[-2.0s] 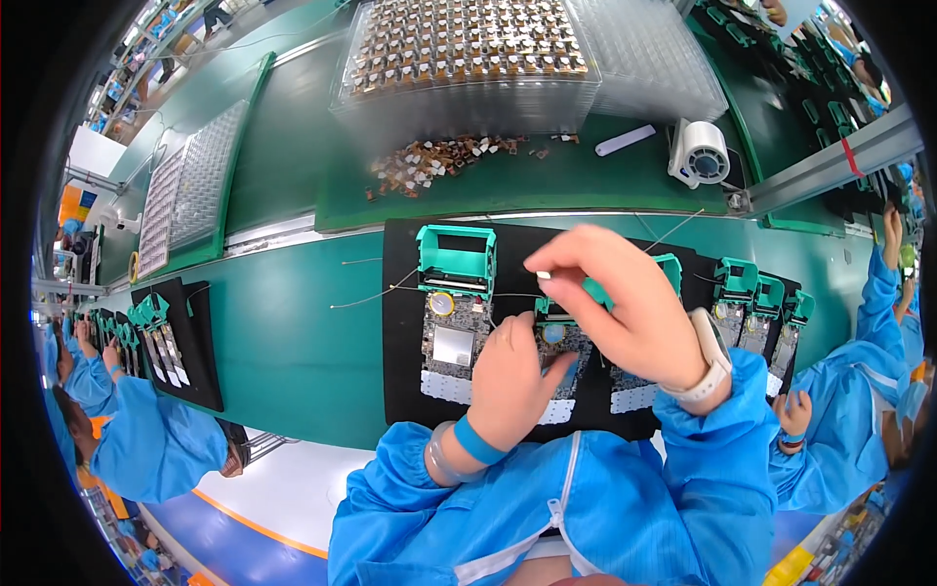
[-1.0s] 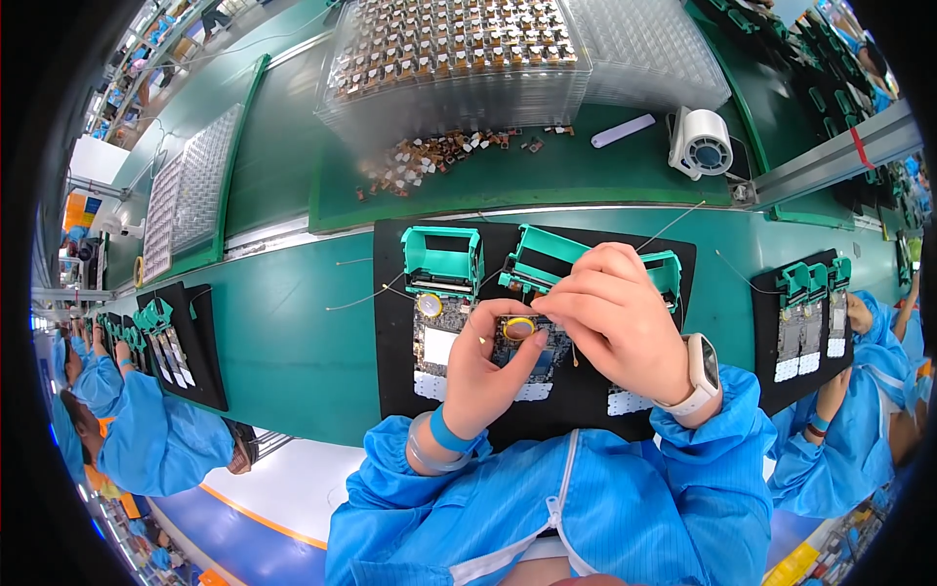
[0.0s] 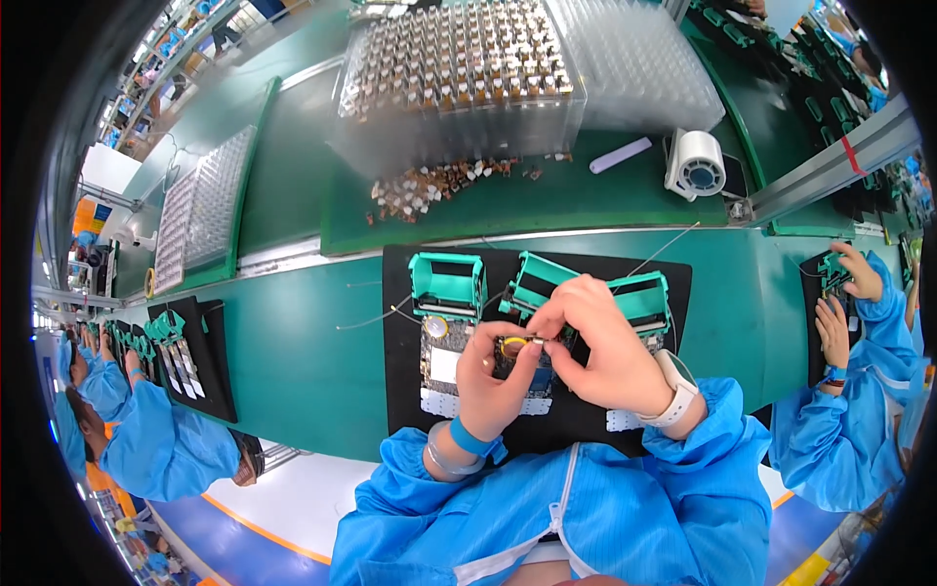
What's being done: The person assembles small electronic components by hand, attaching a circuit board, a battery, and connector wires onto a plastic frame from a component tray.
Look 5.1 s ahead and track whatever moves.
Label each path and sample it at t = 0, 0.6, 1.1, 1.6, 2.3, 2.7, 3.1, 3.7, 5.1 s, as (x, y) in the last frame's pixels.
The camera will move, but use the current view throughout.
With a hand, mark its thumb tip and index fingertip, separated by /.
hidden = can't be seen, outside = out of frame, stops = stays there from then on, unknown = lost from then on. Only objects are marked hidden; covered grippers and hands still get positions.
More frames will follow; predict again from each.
circuit board with green frame: (638, 349) (638, 349) (638, 349) (638, 349) (649, 346) (636, 343) (636, 344) (632, 344) (621, 333)
small flex cable component: hidden hidden (529, 171) (647, 254) (679, 291) (648, 328) (649, 332) (652, 343) hidden
left hand: (534, 345)/(521, 331) (538, 343)/(526, 329) (546, 332)/(533, 324) (607, 392)/(592, 371) (658, 375)/(628, 326) (639, 358)/(626, 328) (639, 359)/(627, 332) (637, 358)/(624, 336) (380, 352)/(383, 348)
right hand: (558, 342)/(543, 330) (539, 187)/(544, 174) (535, 173)/(538, 169) (657, 262)/(651, 249) (680, 300)/(683, 283) (662, 335)/(658, 324) (658, 337)/(655, 325) (658, 349)/(658, 329) (666, 353)/(672, 342)

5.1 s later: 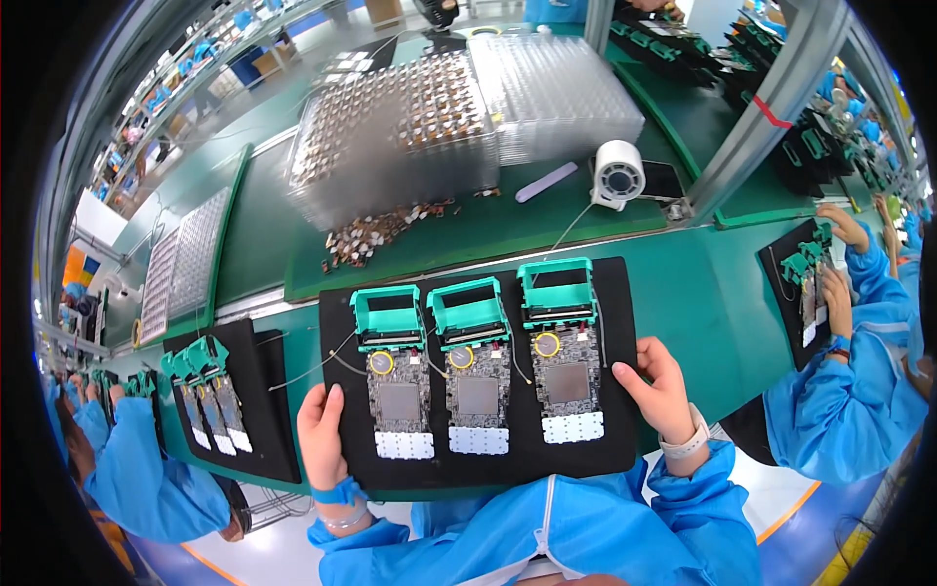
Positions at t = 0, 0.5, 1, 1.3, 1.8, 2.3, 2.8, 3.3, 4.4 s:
black foam tray: (477, 375) (697, 346) (728, 359) (723, 348) stops
circuit board with green frame: (395, 372) (664, 334) (704, 347) (701, 329) stops
circuit board with green frame: (474, 366) (712, 318) (744, 337) (744, 327) stops
circuit board with green frame: (564, 352) (761, 299) (781, 324) (775, 315) stops
small flex cable component: hidden hidden hidden hidden hidden (462, 217) (401, 336) (406, 339) hidden
left hand: (336, 388)/(340, 386) (614, 403)/(604, 367) (644, 457)/(654, 404) (557, 435)/(561, 406) (427, 373)/(397, 367) (416, 358)/(402, 344) (420, 359)/(409, 344) (420, 359)/(409, 347) (416, 351)/(405, 343)
right hand: (616, 366)/(621, 354) (788, 301)/(791, 286) (805, 322)/(806, 314) (806, 290)/(809, 280) (568, 268)/(559, 246) (467, 219)/(465, 213) (414, 341)/(404, 331) (421, 342)/(413, 330) (408, 264)/(403, 246)

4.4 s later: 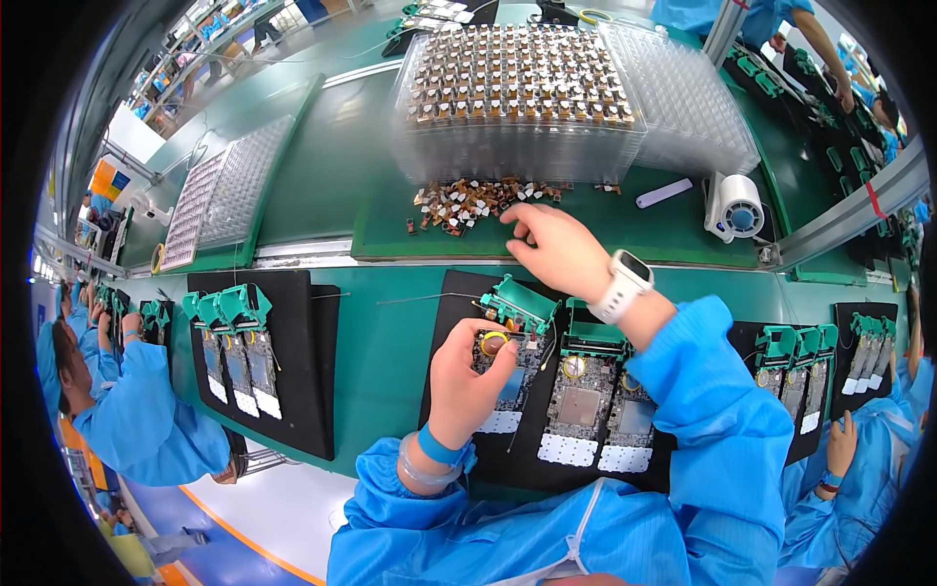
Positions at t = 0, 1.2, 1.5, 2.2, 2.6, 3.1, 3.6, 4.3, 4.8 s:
circuit board with green frame: (507, 352) (486, 341) (481, 356) stops
circuit board with green frame: (581, 384) (581, 384) (581, 384) (567, 360) (567, 362) (567, 364) (566, 367) (559, 359) (562, 358)
small flex cable component: hidden (513, 216) (564, 234) (577, 328) (573, 343) (573, 348) (576, 357) (575, 337) hidden
left hand: (514, 344)/(502, 332) (493, 331)/(478, 320) (501, 348)/(472, 335) (577, 367)/(561, 341) (578, 367)/(564, 343) (576, 370)/(563, 346) (571, 367)/(560, 353) (566, 363)/(548, 344) (555, 352)/(535, 330)
right hand: (513, 244)/(510, 222) (517, 220)/(521, 214) (564, 235)/(569, 228) (593, 332)/(588, 321) (594, 349)/(580, 339) (591, 355)/(580, 343) (593, 364)/(578, 346) (596, 340)/(593, 319) (553, 211)/(558, 202)

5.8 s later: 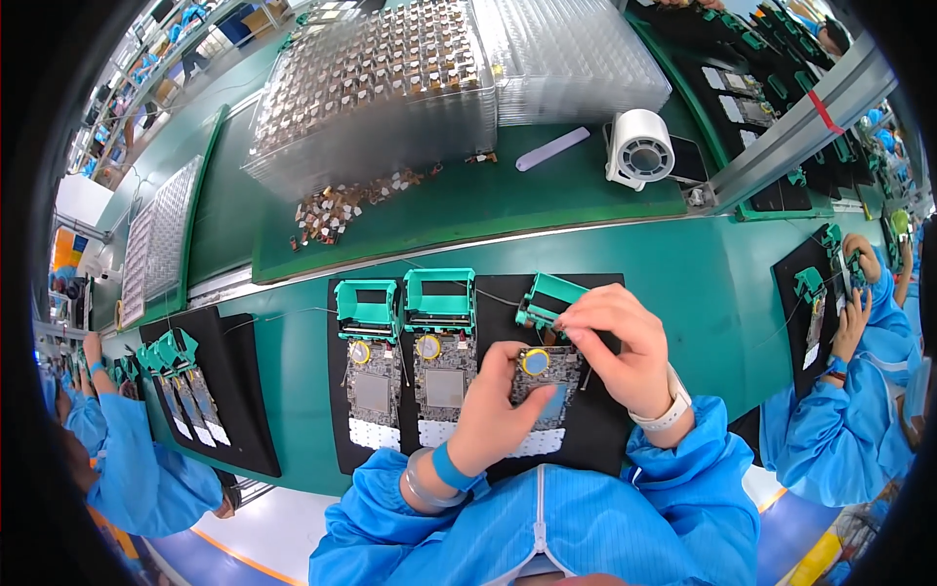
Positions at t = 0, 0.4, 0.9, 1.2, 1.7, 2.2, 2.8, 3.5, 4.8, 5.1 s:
black foam tray: (477, 378) (477, 378) (477, 378) (477, 378) (477, 378) (477, 378) (477, 378) (662, 394) (599, 444) (599, 444)
circuit board with green frame: (370, 362) (370, 362) (370, 362) (370, 362) (370, 362) (370, 362) (370, 362) (621, 377) (567, 428) (567, 428)
circuit board with green frame: (442, 356) (442, 356) (442, 356) (442, 356) (442, 356) (442, 356) (442, 356) (689, 381) (664, 409) (664, 409)
circuit board with green frame: (546, 365) (538, 359) (535, 367) (530, 364) (530, 371) (530, 372) (531, 368) (736, 379) (760, 345) (760, 345)
black foam tray: (202, 390) (202, 390) (202, 390) (202, 390) (202, 390) (202, 390) (202, 390) (202, 390) (218, 384) (210, 364)
circuit board with green frame: (183, 393) (183, 393) (183, 393) (183, 393) (183, 393) (183, 393) (183, 393) (183, 393) (189, 376) (189, 364)
circuit board with green frame: (199, 387) (199, 387) (199, 387) (199, 387) (199, 387) (199, 387) (199, 387) (199, 387) (213, 359) (212, 331)
small flex cable component: (559, 325) (538, 347) (543, 361) (538, 357) (538, 361) (540, 365) hidden hidden hidden hidden
left hand: (553, 390)/(532, 353) (542, 377)/(527, 350) (540, 376)/(527, 359) (532, 371)/(520, 354) (535, 372)/(518, 356) (533, 377)/(516, 360) (451, 386)/(440, 355) (494, 405)/(492, 374) (202, 456)/(205, 449) (196, 430)/(204, 426)
right hand: (572, 333)/(566, 318) (560, 356)/(544, 344) (561, 368)/(543, 344) (557, 365)/(548, 339) (551, 373)/(553, 365) (552, 376)/(556, 365) (543, 353)/(557, 286) (549, 417)/(549, 374) (619, 376)/(604, 343) (621, 375)/(605, 343)

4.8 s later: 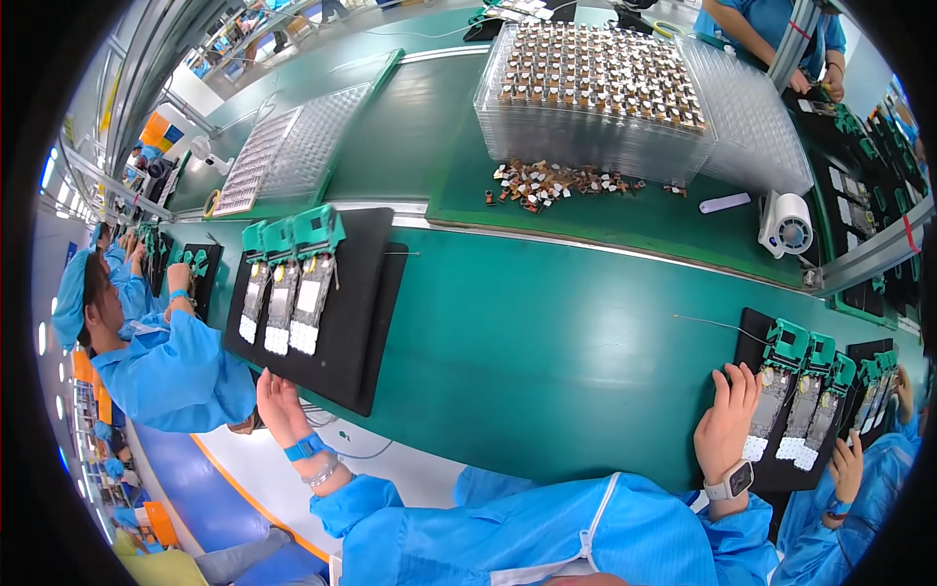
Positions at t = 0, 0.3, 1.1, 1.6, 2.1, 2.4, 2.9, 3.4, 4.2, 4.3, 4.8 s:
black foam tray: (310, 305) (315, 283) (581, 380) (579, 363) stops
circuit board with green frame: (253, 283) (258, 284) (533, 362) (531, 344) (531, 344) (531, 344) (537, 345) (521, 310) stops
circuit board with green frame: (281, 286) (292, 273) (604, 376) (597, 364) stops
circuit board with green frame: (313, 280) (330, 252) (666, 373) (657, 366) stops
small flex cable component: hidden hidden hidden hidden hidden hidden (580, 196) (544, 276) (524, 285) (528, 284) (536, 290)
left hand: (264, 368)/(268, 362) (275, 340)/(287, 339) (551, 509)/(574, 505) outside outside (324, 562)/(280, 559) (545, 351)/(510, 328) (528, 313)/(521, 286) (522, 297)/(525, 293) (525, 301)/(525, 291) (536, 318)/(525, 295)
right hand: (720, 410)/(720, 376) (721, 409)/(720, 377) (708, 406)/(712, 373) (712, 396)/(745, 358) (605, 265)/(603, 224) (569, 215)/(567, 191) (590, 209)/(591, 203) (558, 284)/(552, 269) (538, 293)/(536, 283) (540, 293)/(539, 283) (550, 296)/(552, 287)

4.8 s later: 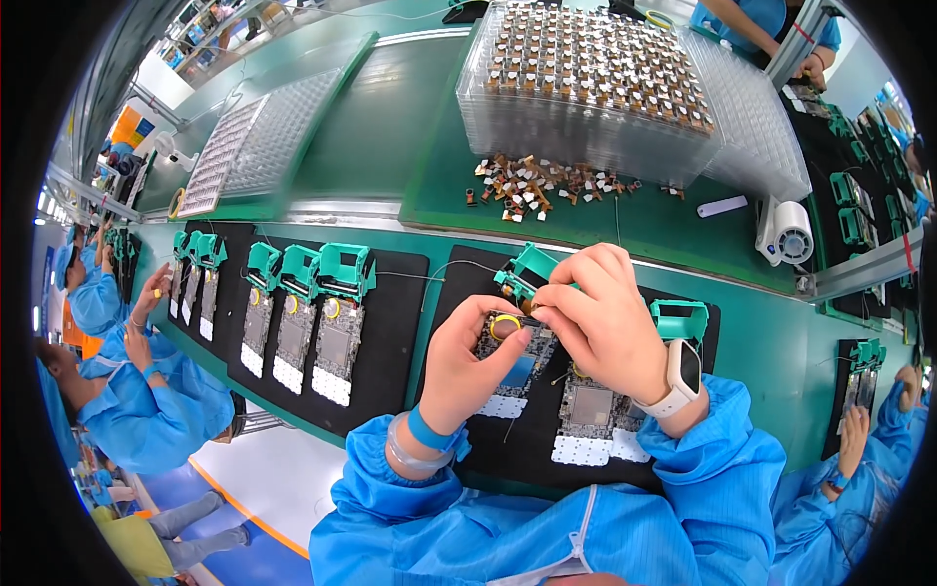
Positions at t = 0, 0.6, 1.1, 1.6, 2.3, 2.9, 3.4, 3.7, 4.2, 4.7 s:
circuit board with green frame: (517, 330) (517, 331) (516, 332) (512, 333) (493, 324) (490, 338) stops
circuit board with green frame: (590, 381) (590, 381) (590, 381) (590, 381) (590, 381) (593, 368) (577, 348) stops
small flex cable component: hidden hidden hidden hidden (580, 295) (606, 327) (583, 334) (591, 327) stops
right hand: (545, 316)/(548, 306) (546, 317)/(549, 311) (547, 332)/(546, 323) (542, 329)/(544, 318) (583, 304)/(567, 289) (617, 332)/(601, 308) (599, 349)/(575, 320) (609, 336)/(596, 317) stops

